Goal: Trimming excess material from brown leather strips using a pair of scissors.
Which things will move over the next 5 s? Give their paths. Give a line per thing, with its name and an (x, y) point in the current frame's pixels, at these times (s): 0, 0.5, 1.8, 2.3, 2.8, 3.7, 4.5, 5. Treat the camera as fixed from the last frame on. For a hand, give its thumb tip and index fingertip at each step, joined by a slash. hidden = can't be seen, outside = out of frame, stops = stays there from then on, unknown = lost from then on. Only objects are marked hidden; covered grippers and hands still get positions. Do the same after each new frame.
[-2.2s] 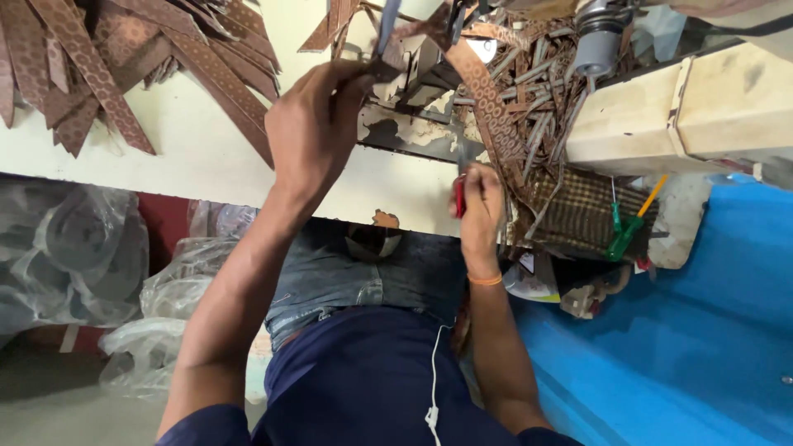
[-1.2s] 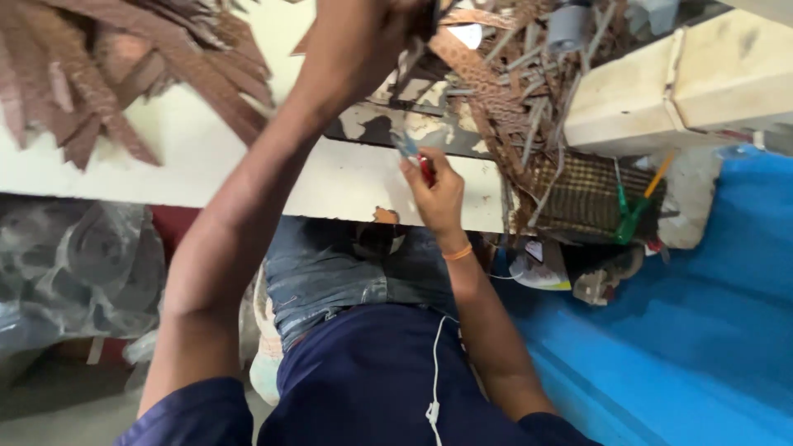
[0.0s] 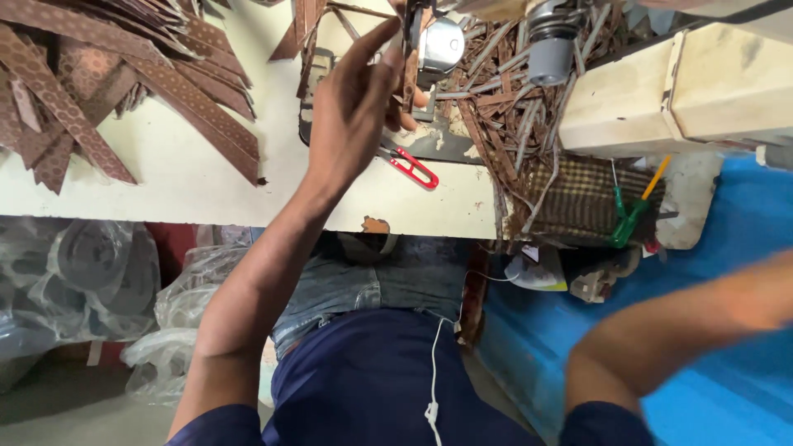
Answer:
red thread snips: (409, 166) (409, 166) (414, 171) (399, 217) (398, 215) (385, 225) (431, 198) (431, 198)
narrow brown and grey strip: hidden hidden (378, 205) (376, 196) (374, 198) (371, 195) (365, 219) (379, 198)
left hand: (394, 54)/(395, 15) outside/(364, 20) (334, 233)/(349, 209) (338, 242)/(347, 207) (339, 242)/(347, 211) (334, 242)/(343, 210) (185, 146)/(182, 120) unknown

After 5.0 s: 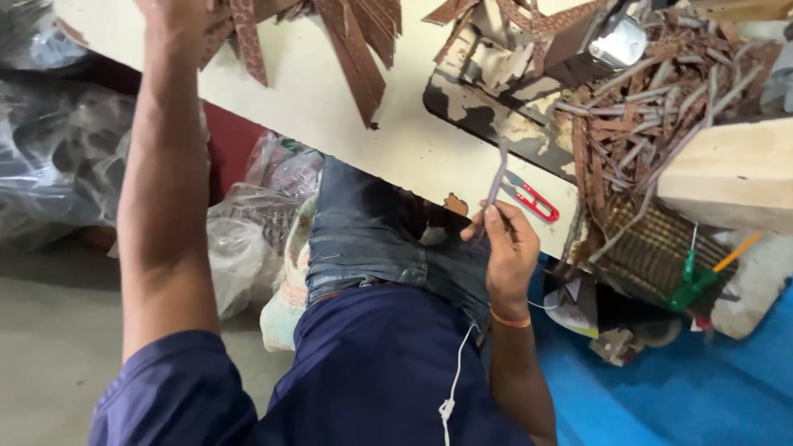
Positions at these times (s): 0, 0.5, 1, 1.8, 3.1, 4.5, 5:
narrow brown and grey strip: (496, 183) (511, 208) (497, 197) (512, 216) (508, 239) (566, 100) (583, 82)
wide brown patterned leather strip: hidden hidden (525, 277) (504, 257) (508, 285) (614, 95) (637, 70)
right hand: (490, 212)/(479, 206) (509, 233)/(499, 227) (490, 237)/(483, 219) (512, 240)/(516, 236) (522, 222)/(543, 219) (595, 86)/(632, 47) (625, 67)/(663, 33)

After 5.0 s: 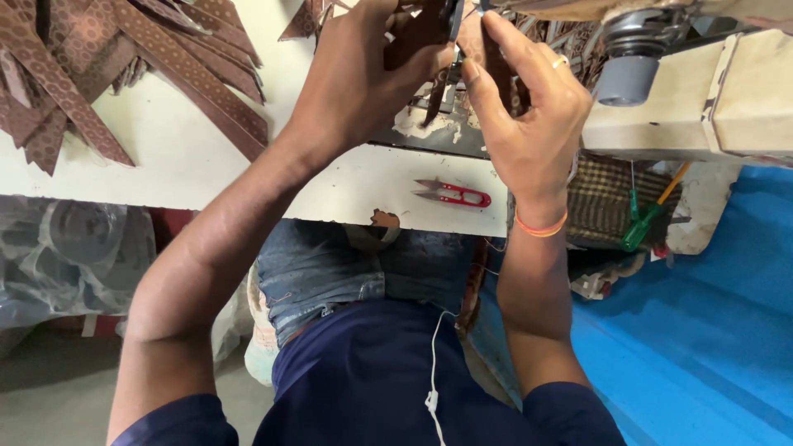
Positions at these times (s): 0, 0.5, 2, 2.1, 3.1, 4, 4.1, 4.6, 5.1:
red thread snips: (454, 193) (454, 193) (403, 175) (392, 166) (397, 195) stops
narrow brown and grey strip: (436, 94) (435, 98) (331, 159) (334, 184) hidden hidden hidden hidden hidden
wide brown patterned leather strip: (486, 68) (494, 64) (481, 155) (483, 159) (489, 139) (453, 48) (451, 43) (476, 38) (471, 38)
left hand: (442, 53)/(431, 6) (442, 45)/(424, 22) (329, 163)/(319, 153) (325, 184)/(315, 174) (411, 57)/(412, 65) (418, 96)/(411, 32) (419, 97)/(411, 29) (396, 45)/(416, 29) (417, 14)/(414, 40)
right hand: (471, 68)/(494, 26) (473, 45)/(488, 12) (410, 158)/(383, 177) (401, 152)/(375, 171) (416, 191)/(430, 169) (519, 148)/(534, 111) (560, 155)/(586, 119) outside unknown

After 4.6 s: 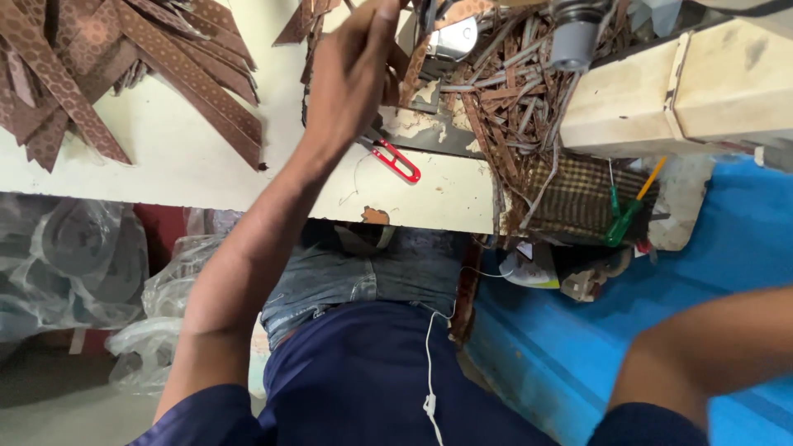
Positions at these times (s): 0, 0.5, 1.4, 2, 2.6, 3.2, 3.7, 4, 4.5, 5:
red thread snips: (390, 156) (390, 156) (390, 156) (390, 156) (390, 156) (376, 170) (410, 180) (399, 230) (417, 212) (388, 227)
narrow brown and grey strip: hidden hidden hidden hidden (494, 182) (381, 210) (380, 205) (399, 193) stops
left hand: (388, 17)/(404, 9) outside/(403, 22) outside (313, 72)/(330, 81) (367, 195)/(372, 180) (339, 228)/(346, 215) (340, 233)/(356, 206) (352, 235)/(361, 209) stops

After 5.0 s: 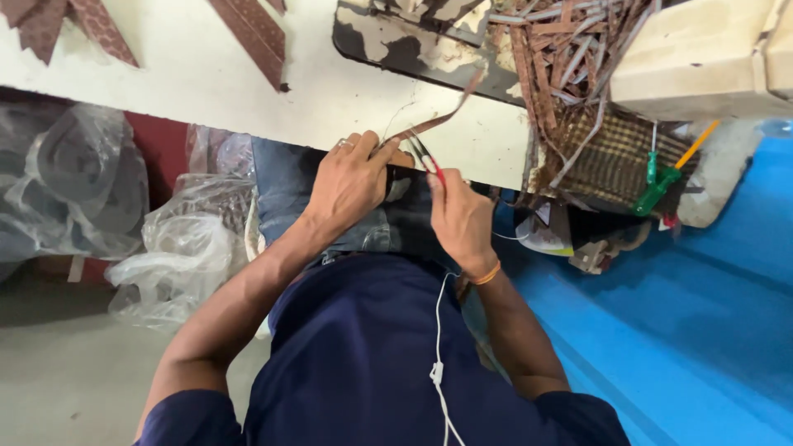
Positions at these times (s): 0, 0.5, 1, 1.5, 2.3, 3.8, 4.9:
red thread snips: (428, 161) (445, 154) (499, 141) (491, 132) stops
narrow brown and grey strip: (440, 120) (437, 122) (437, 123) (430, 127) (452, 131) (455, 145) (469, 174)
wide brown patterned leather strip: hidden hidden hidden hidden hidden (462, 182) (482, 240)
left hand: (378, 170)/(395, 141) (376, 172)/(393, 141) (377, 172)/(391, 142) (382, 176)/(395, 145) outside (437, 180)/(444, 162) (446, 201)/(446, 191)
right hand: (444, 173)/(449, 177) (445, 174)/(450, 179) (488, 159)/(503, 154) (455, 123)/(456, 121) (448, 155)/(447, 145) (453, 176)/(457, 161) (480, 154)/(500, 144)

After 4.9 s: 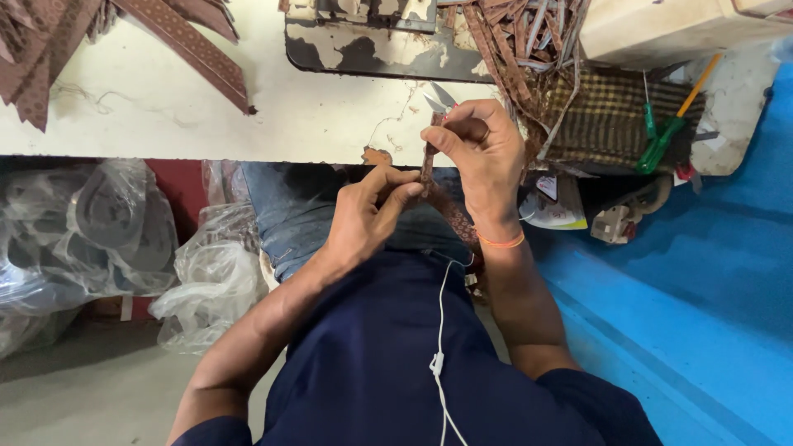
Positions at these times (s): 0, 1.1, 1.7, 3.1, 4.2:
red thread snips: (444, 102) (444, 102) (444, 102) (444, 102) (458, 149)
narrow brown and grey strip: (430, 155) outside (279, 39) outside hidden
wide brown patterned leather strip: (456, 219) outside outside outside (421, 42)
left hand: (413, 187)/(413, 177) outside outside outside outside
right hand: (434, 133)/(453, 119) (417, 12)/outside outside outside (465, 119)/(456, 120)

